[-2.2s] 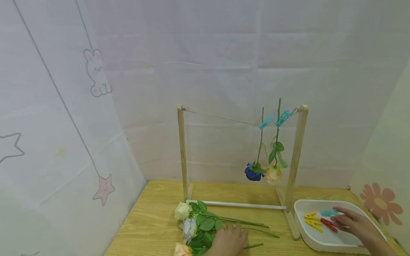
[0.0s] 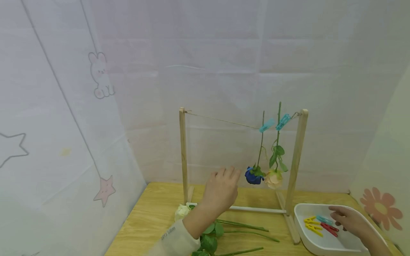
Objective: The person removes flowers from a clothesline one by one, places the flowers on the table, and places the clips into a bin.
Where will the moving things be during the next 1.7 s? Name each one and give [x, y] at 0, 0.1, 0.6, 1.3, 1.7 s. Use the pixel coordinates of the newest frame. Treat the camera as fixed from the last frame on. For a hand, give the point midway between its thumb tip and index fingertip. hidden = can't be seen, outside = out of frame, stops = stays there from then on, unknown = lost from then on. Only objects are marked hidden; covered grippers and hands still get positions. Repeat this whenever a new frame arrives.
left hand: [232, 179] [233, 178] [234, 171] [238, 159] unknown
right hand: [324, 211] [324, 208] [318, 189] [300, 158] unknown

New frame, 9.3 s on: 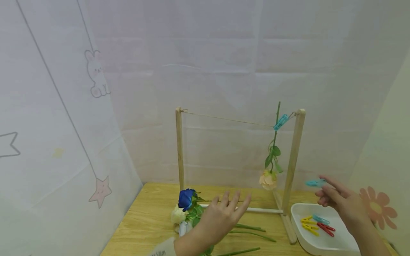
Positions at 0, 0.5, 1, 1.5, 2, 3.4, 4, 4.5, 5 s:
blue rose: [189, 199] [188, 212] [187, 219] [186, 227] [186, 233] [186, 243] [185, 245] [187, 248] hidden
light blue clothespin: [315, 183] [318, 188] [321, 193] [322, 199] [322, 205] [320, 218] [319, 221] [315, 231] [319, 242]
left hand: [239, 202] [241, 214] [240, 221] [241, 234] [243, 247] [240, 253] outside outside outside
right hand: [315, 182] [318, 187] [323, 192] [323, 198] [322, 205] [320, 218] [312, 220] [313, 228] [316, 228]

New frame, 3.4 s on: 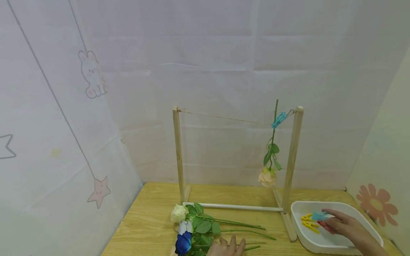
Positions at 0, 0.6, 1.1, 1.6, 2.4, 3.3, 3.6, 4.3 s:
light blue clothespin: [320, 216] [318, 220] [314, 230] [318, 240] stops
left hand: [239, 252] [237, 255] [236, 255] outside [217, 225] [225, 178] [226, 167] [229, 149]
right hand: [320, 215] [312, 218] [313, 226] [316, 226] [312, 205] [304, 173] [302, 160] [296, 133]

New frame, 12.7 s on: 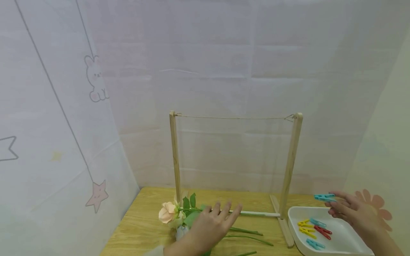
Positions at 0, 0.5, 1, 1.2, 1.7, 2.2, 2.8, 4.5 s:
peach rose: [184, 212] [183, 218] [182, 224] [182, 226] [183, 231] [184, 236] [185, 241] [185, 242]
light blue clothespin: [325, 198] [328, 206] [332, 212] [333, 214] [335, 217] [335, 220] [334, 223] [328, 241]
left hand: [230, 212] [229, 218] [230, 224] [231, 228] [234, 242] [234, 247] [234, 253] [233, 255]
right hand: [324, 198] [328, 206] [333, 212] [333, 213] [333, 215] [333, 219] [332, 222] unknown

